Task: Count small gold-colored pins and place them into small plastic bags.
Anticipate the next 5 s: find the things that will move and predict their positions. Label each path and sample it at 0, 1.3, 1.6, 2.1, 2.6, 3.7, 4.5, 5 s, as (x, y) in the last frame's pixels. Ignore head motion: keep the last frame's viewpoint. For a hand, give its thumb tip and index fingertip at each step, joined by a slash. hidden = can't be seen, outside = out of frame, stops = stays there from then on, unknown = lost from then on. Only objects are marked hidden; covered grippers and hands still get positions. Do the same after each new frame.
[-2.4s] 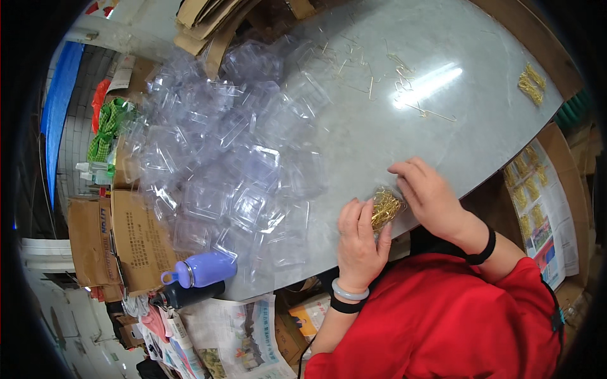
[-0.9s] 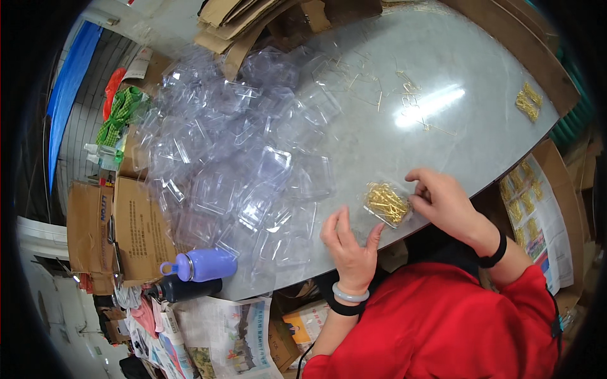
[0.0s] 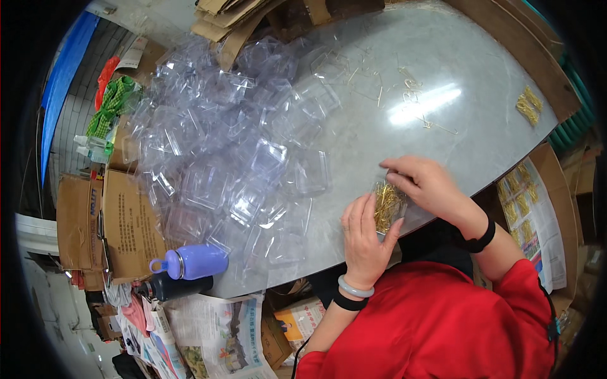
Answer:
clear plastic tray filled with gold pins: (387, 205) (386, 207) (387, 206) (387, 215) (387, 214) (385, 221) (382, 221) (385, 210)
left hand: (399, 221)/(371, 194) (393, 220)/(368, 194) (393, 222)/(369, 195) (397, 226)/(377, 210) (397, 227)/(370, 203) (394, 227)/(360, 197) (344, 251)/(338, 195) (338, 237)/(331, 195)
right hand: (392, 176)/(387, 167) (409, 207)/(407, 197) (405, 199)/(404, 188) (405, 202)/(397, 180) (412, 196)/(405, 185) (391, 211)/(392, 198) (387, 241)/(381, 206) (396, 224)/(378, 198)

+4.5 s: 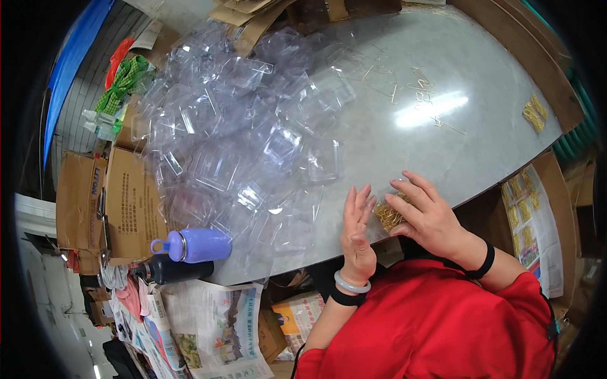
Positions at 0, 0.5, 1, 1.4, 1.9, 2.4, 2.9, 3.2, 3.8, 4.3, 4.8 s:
clear plastic tray filled with gold pins: (391, 213) (393, 203) (396, 199) (392, 199) (392, 202) (388, 206) (390, 205) (388, 204) (384, 213) stops
left hand: (355, 238)/(349, 184) (349, 224)/(342, 184) (395, 211)/(383, 185) (390, 212)/(381, 190) (391, 214)/(379, 191) (392, 217)/(380, 195) (389, 217)/(379, 193) (386, 216)/(376, 193) (388, 219)/(371, 198) (389, 220)/(375, 205) (356, 235)/(358, 206)
right hand: (394, 234)/(390, 198) (403, 218)/(388, 190) (406, 219)/(403, 176) (412, 206)/(413, 190) (409, 196)/(412, 189) (402, 200)/(404, 194) (406, 205)/(404, 196) (407, 212)/(409, 202) (392, 221)/(389, 193) (394, 217)/(389, 189) (385, 239)/(380, 202)

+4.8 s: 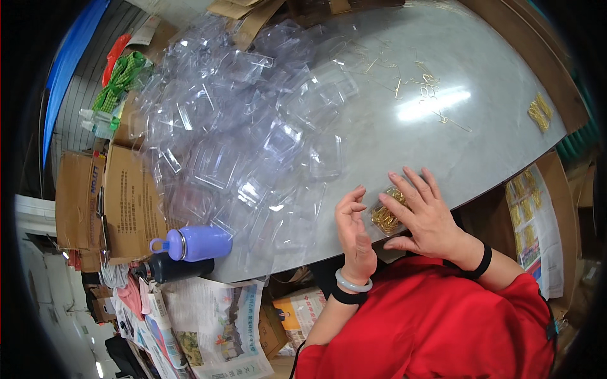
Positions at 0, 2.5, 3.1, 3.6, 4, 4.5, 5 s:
clear plastic tray filled with gold pins: (390, 211) (392, 201) (392, 201) (393, 201) (392, 200) (385, 201) (392, 194)
left hand: (359, 234)/(361, 204) (396, 213)/(381, 191) (399, 215)/(383, 192) (388, 210)/(384, 193) (382, 211)/(381, 190) (342, 228)/(344, 182) (395, 207)/(380, 181)
right hand: (388, 236)/(383, 199) (407, 191)/(409, 184) (404, 192)/(404, 184) (399, 195)/(404, 190) (402, 202)/(398, 170) (397, 218)/(391, 178) (403, 206)/(396, 172)

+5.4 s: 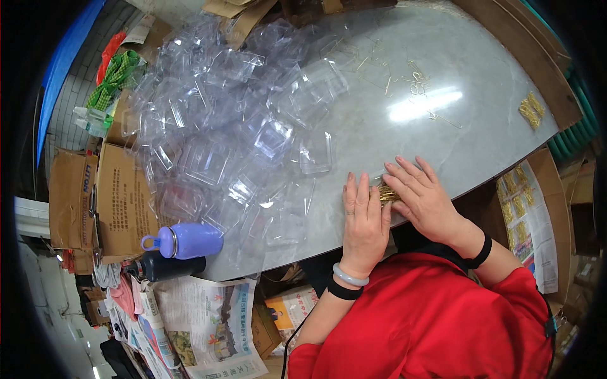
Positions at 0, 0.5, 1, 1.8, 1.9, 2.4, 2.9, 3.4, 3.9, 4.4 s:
clear plastic tray filled with gold pins: (384, 193) (386, 189) (389, 192) (383, 186) (384, 187) (373, 187) (360, 162) stops
bunch of loose gold pins: (417, 89) (417, 89) (417, 89) (394, 112) (403, 120) (407, 148) (405, 167) (413, 180) (417, 185) (399, 190)
clear plastic tray with a few pins: (343, 56) (343, 56) (343, 56) (364, 89) (373, 97) (384, 116) (383, 101) stops
left hand: (387, 204)/(375, 185) (382, 202)/(369, 178) (384, 205)/(373, 185) (400, 208)/(376, 178) (397, 206)/(375, 176) (368, 199)/(351, 173) (386, 219)/(375, 203) (403, 215)/(373, 182) (411, 212)/(394, 170) (397, 211)/(383, 177)
right hand: (396, 203)/(387, 174) (397, 200)/(394, 167) (426, 142)/(435, 100) (399, 126)/(387, 106) (409, 131)/(396, 109) (416, 172)/(404, 134) (414, 173)/(407, 148) (430, 198)/(425, 157) (434, 129)/(433, 94) (419, 207)/(405, 183)

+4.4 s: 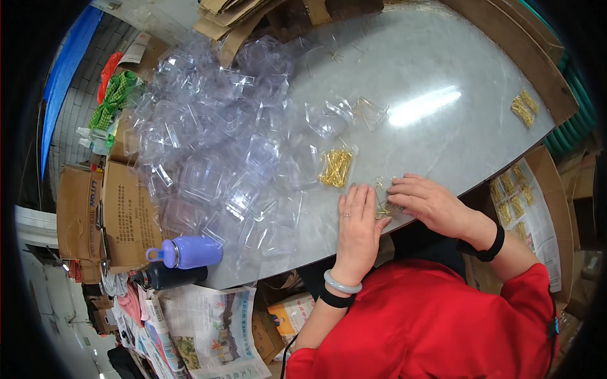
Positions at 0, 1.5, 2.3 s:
bunch of loose gold pins: (385, 201) (374, 212) (379, 210)
left hand: (387, 220)/(370, 188) (378, 227)/(369, 201) (324, 181)/(330, 185)
right hand: (408, 215)/(393, 193) (398, 222)/(381, 201) (401, 206)/(387, 195)

